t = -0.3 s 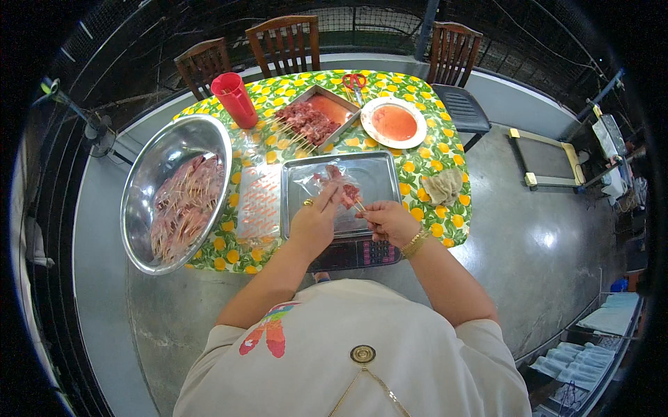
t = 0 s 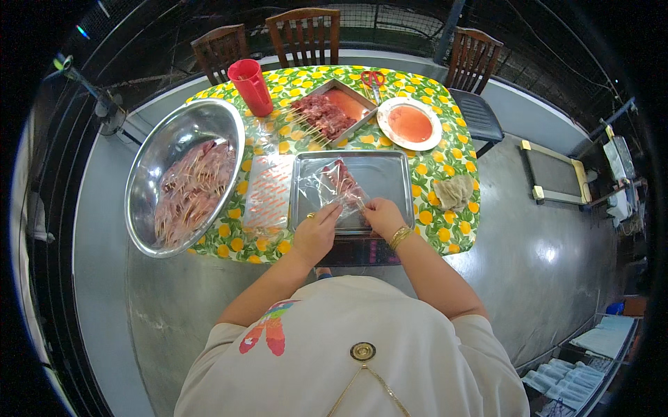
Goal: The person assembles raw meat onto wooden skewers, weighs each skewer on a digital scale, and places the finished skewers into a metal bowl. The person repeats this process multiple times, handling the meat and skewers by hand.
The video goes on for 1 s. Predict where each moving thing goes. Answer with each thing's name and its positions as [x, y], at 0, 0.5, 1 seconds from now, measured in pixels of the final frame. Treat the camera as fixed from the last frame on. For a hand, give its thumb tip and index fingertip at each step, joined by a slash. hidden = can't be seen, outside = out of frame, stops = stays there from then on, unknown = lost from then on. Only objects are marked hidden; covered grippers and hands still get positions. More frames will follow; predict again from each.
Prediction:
left hand: [331, 223]/[342, 207] [334, 233]/[340, 221] [334, 235]/[339, 226]
right hand: [362, 210]/[362, 213] [353, 144]/[355, 146] [318, 140]/[320, 136]

